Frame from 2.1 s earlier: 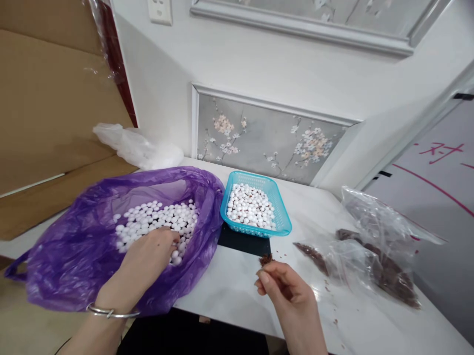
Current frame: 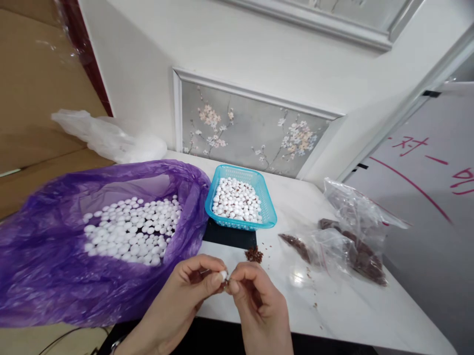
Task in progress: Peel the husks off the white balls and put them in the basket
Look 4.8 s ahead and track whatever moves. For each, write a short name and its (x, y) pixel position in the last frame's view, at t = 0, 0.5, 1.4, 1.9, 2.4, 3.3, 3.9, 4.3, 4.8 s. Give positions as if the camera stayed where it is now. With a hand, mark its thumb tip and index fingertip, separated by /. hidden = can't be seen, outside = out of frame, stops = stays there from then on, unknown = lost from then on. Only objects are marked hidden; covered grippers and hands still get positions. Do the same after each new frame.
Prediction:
small white ball: (224, 275) (222, 275) (221, 274) (217, 270) (217, 262) hidden hidden hidden hidden
left hand: (227, 274)/(225, 272) (225, 274)/(223, 276) (225, 276)/(224, 283) (222, 281)/(220, 267) (224, 265)/(222, 261) (202, 209)/(209, 197) (168, 224)/(173, 223) (229, 269)/(227, 258) (234, 273)/(236, 264)
right hand: (233, 278)/(231, 288) (229, 277)/(228, 287) (225, 271)/(227, 275) (248, 272)/(244, 274) (284, 260)/(281, 257) (262, 255)/(260, 258) (263, 259)/(257, 256) (251, 267)/(254, 269) (243, 276)/(243, 278)

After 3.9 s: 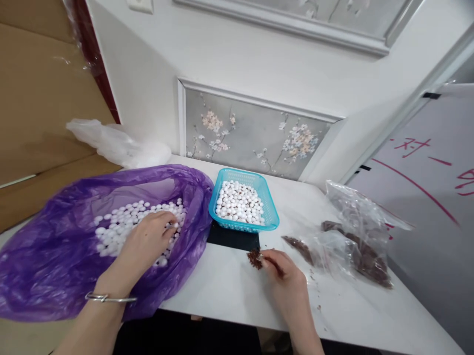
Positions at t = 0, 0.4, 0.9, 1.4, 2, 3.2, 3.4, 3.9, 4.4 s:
small white ball: hidden (229, 263) (236, 269) (236, 270) (235, 276) (228, 273) (228, 249) hidden hidden
left hand: (175, 226)/(179, 224) (233, 268)/(231, 258) (238, 272)/(240, 263) (238, 273)/(239, 268) (237, 278)/(241, 278) (230, 278)/(232, 271) (231, 251)/(231, 243) (216, 217)/(219, 203) (173, 226)/(182, 225)
right hand: (266, 259)/(260, 257) (255, 267)/(258, 269) (247, 276)/(247, 277) (241, 277)/(243, 281) (239, 276)/(241, 283) (275, 268)/(272, 270) (283, 261)/(278, 258) (274, 259)/(269, 264) (263, 264)/(260, 262)

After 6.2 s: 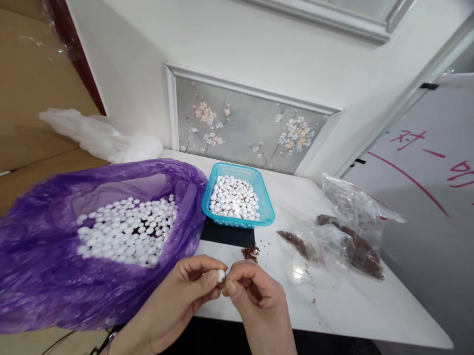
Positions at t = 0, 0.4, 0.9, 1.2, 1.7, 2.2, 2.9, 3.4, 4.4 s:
small white ball: (221, 275) (219, 279) (220, 282) (224, 282) (230, 279) (221, 264) (222, 259) (223, 256) (224, 264)
left hand: (222, 273)/(223, 272) (220, 277)/(223, 275) (221, 281)/(225, 283) (226, 281)/(227, 271) (228, 274)/(236, 280) (223, 261)/(226, 273) (227, 218)/(227, 200) (224, 256)/(228, 250) (225, 263)/(225, 258)
right hand: (227, 281)/(228, 287) (224, 282)/(226, 286) (225, 284)/(231, 275) (233, 292)/(236, 272) (239, 283)/(226, 275) (257, 278)/(251, 263) (264, 263)/(253, 263) (264, 261)/(254, 260) (266, 262)/(263, 269)

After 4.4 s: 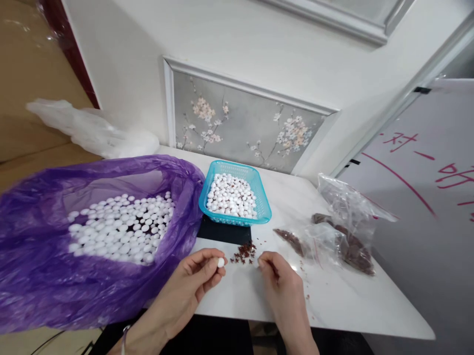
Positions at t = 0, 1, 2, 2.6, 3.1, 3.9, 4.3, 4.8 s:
small white ball: (221, 262) (221, 266) (219, 261) (239, 211) hidden hidden hidden hidden
small white ball: hidden hidden hidden hidden hidden (216, 266) (225, 258) (223, 263)
left hand: (221, 261)/(222, 256) (222, 262)/(221, 271) (218, 260)/(220, 257) (246, 224)/(244, 206) (148, 249)/(162, 247) (215, 268)/(219, 261) (227, 257)/(229, 255) (224, 259)/(228, 262)
right hand: (262, 260)/(259, 266) (228, 271)/(224, 282) (250, 259)/(244, 258) (246, 276)/(243, 274) (257, 271)/(253, 268) (259, 249)/(254, 253) (261, 254)/(257, 256) (229, 270)/(229, 273)

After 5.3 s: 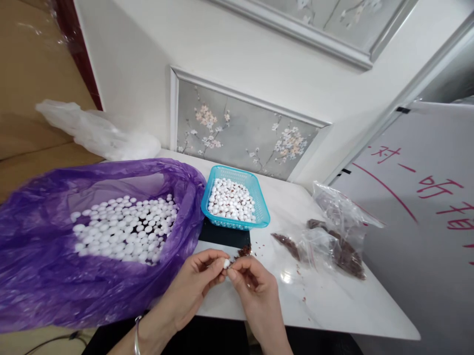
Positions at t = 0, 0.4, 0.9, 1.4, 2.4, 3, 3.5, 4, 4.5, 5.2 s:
small white ball: hidden hidden hidden hidden hidden hidden (217, 265) (229, 266) (230, 272) (231, 273)
left hand: (227, 260)/(230, 262) (230, 263)/(232, 264) (229, 262)/(233, 265) (232, 274)/(233, 266) unknown
right hand: (230, 269)/(229, 275) (230, 268)/(228, 276) (233, 267)/(239, 257) (263, 264)/(260, 264) (256, 256)/(251, 258) (254, 257)/(251, 260) (254, 260)/(252, 256) (238, 273)/(238, 276) (233, 276)/(236, 276) (232, 276)/(237, 272)

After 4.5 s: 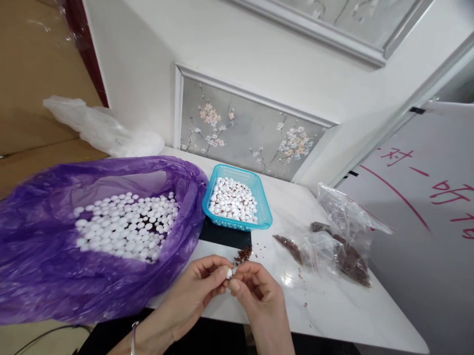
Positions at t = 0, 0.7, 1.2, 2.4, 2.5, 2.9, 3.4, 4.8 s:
small white ball: hidden hidden hidden hidden hidden hidden (183, 230) (226, 271)
left hand: (232, 268)/(234, 274) (233, 272)/(233, 272) (229, 263)/(233, 268) (176, 216)/(185, 212) (161, 225)/(173, 223) (163, 227)/(171, 230) (186, 233)/(186, 228) (228, 268)/(228, 270)
right hand: (232, 278)/(235, 278) (231, 277)/(236, 273) (232, 278)/(236, 262) (256, 265)/(253, 266) (256, 265)/(254, 263) (263, 275)/(259, 276) (251, 281)/(250, 281) (232, 275)/(231, 286)

